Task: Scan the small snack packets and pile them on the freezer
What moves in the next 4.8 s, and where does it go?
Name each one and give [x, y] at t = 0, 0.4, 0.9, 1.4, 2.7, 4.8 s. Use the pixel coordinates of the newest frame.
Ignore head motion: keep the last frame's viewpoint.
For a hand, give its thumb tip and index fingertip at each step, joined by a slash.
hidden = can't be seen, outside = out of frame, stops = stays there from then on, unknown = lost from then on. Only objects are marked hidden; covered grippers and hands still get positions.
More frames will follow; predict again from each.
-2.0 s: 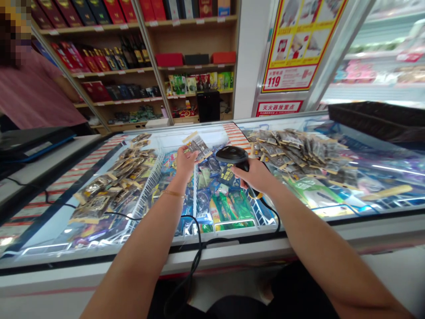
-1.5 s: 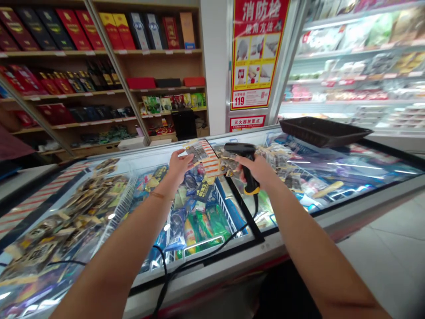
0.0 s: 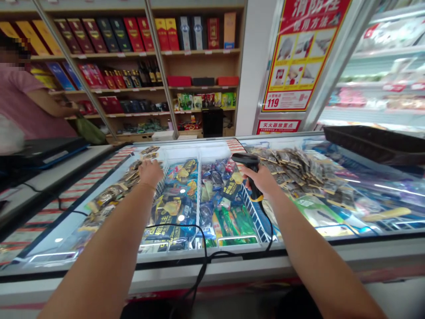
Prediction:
black and yellow corded barcode scanner: [250, 167] [252, 171] [247, 172] [242, 176] [290, 162] [243, 175]
small gold-edged snack packet: hidden hidden [204, 166] [203, 167] [231, 154] hidden
left hand: [161, 170]/[158, 165] [166, 159]/[165, 160] [206, 173]/[199, 165] [203, 166]/[199, 162] [231, 156]/[225, 152] [208, 162]/[208, 159]
right hand: [238, 168]/[244, 171] [241, 173]/[247, 177] [239, 177]/[243, 179] [235, 184]/[241, 187] [278, 162]/[284, 166] [235, 180]/[242, 185]

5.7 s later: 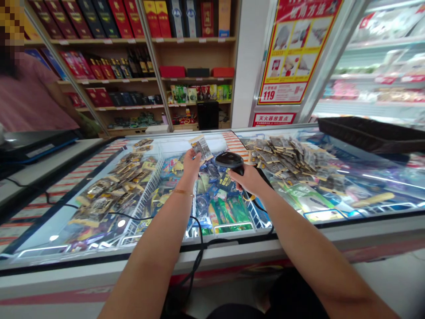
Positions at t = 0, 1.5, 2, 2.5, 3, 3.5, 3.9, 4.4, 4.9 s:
black and yellow corded barcode scanner: [234, 165] [273, 148] [247, 156] [246, 164] [243, 163] [244, 162] [245, 162] [242, 164] [242, 164]
small gold-edged snack packet: hidden hidden hidden [198, 152] [205, 151] [209, 161] [210, 157] [203, 153] [204, 153]
left hand: [201, 154]/[199, 149] [219, 149]/[214, 146] unknown
right hand: [228, 172]/[234, 175] [261, 147]/[266, 152] [235, 157]/[242, 162] [237, 167]/[243, 170] [236, 170]/[242, 174] [237, 169]/[242, 172] [237, 169]/[243, 173] [236, 172]/[243, 176] [236, 173]/[243, 178]

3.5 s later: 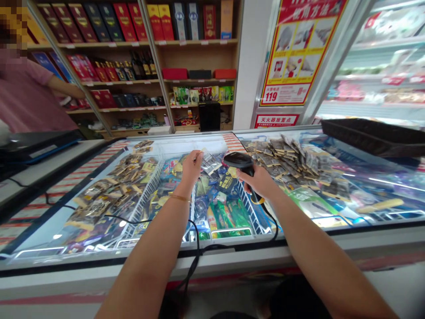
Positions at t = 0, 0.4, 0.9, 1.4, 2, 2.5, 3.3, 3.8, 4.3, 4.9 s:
black and yellow corded barcode scanner: [244, 166] [244, 165] [241, 168] [241, 168] [304, 151] [382, 157] [255, 153] [241, 165] [241, 166] [237, 168]
small gold-edged snack packet: [209, 164] [210, 160] [202, 155] [204, 156] [232, 144] [298, 133] hidden hidden hidden hidden
small gold-edged snack packet: hidden hidden hidden hidden hidden hidden hidden hidden [174, 152] [202, 170]
left hand: [203, 155]/[203, 155] [210, 167]/[203, 155] [202, 156]/[198, 153] [204, 156]/[199, 152] [230, 140]/[225, 137] [300, 129]/[295, 121] [187, 160]/[185, 155] [156, 177]/[149, 175] [173, 152]/[175, 153] [206, 162]/[199, 161]
right hand: [236, 173]/[241, 176] [236, 173]/[242, 177] [235, 176]/[242, 180] [235, 177]/[242, 182] [290, 152]/[297, 158] [361, 154]/[367, 161] [244, 153]/[250, 158] [230, 165]/[236, 168] [230, 168]/[236, 172] [226, 173]/[231, 176]

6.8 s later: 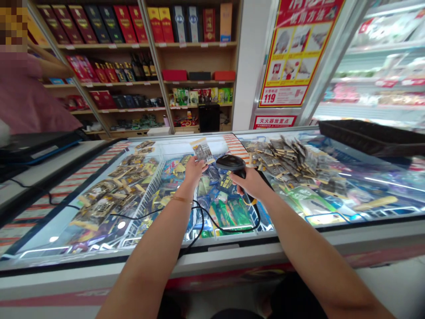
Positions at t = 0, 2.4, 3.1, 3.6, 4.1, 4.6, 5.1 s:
black and yellow corded barcode scanner: [237, 168] [245, 161] [246, 162] [245, 163] [236, 166] [238, 166] [272, 154]
small gold-edged snack packet: hidden hidden [208, 157] [200, 157] [202, 156] [204, 155] [220, 152]
left hand: [204, 161]/[201, 158] [154, 178]/[149, 175] [205, 163]/[198, 151] [200, 163]/[200, 158] [203, 161]/[202, 156] [206, 160]/[202, 156] [220, 154]/[218, 152]
right hand: [227, 177]/[234, 179] [235, 164]/[241, 168] [236, 165]/[241, 168] [235, 168]/[240, 169] [229, 177]/[237, 179] [232, 177]/[237, 178] [261, 156]/[266, 161]

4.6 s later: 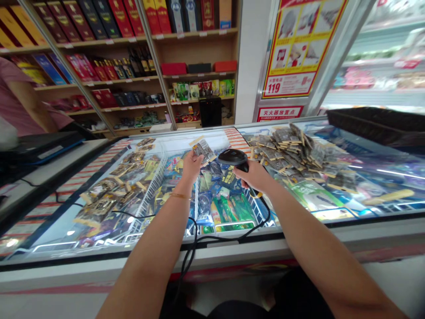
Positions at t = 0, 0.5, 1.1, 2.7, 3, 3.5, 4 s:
black and yellow corded barcode scanner: [238, 161] [274, 147] [379, 148] [239, 160] [239, 159] [235, 164] [234, 166]
small gold-edged snack packet: [203, 151] [219, 147] [282, 128] hidden hidden hidden hidden
left hand: [206, 156]/[202, 152] [220, 149]/[217, 148] [287, 128]/[282, 124] unknown
right hand: [232, 172]/[237, 174] [262, 150]/[268, 155] [358, 146]/[360, 151] [230, 166]/[236, 169] [231, 166]/[237, 170] [229, 173]/[234, 176] [230, 174]/[234, 177]

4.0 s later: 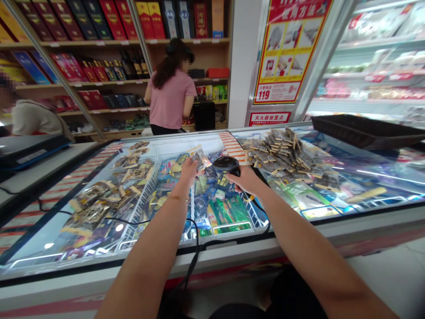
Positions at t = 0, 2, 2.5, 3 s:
black and yellow corded barcode scanner: [230, 168] [275, 147] [235, 156] [238, 161]
left hand: [199, 161]/[199, 159] [209, 150]/[206, 148] [161, 170]/[150, 168] [192, 158]/[189, 156]
right hand: [226, 176]/[231, 179] [262, 148]/[268, 154] [226, 161]/[232, 164] [228, 166]/[234, 168]

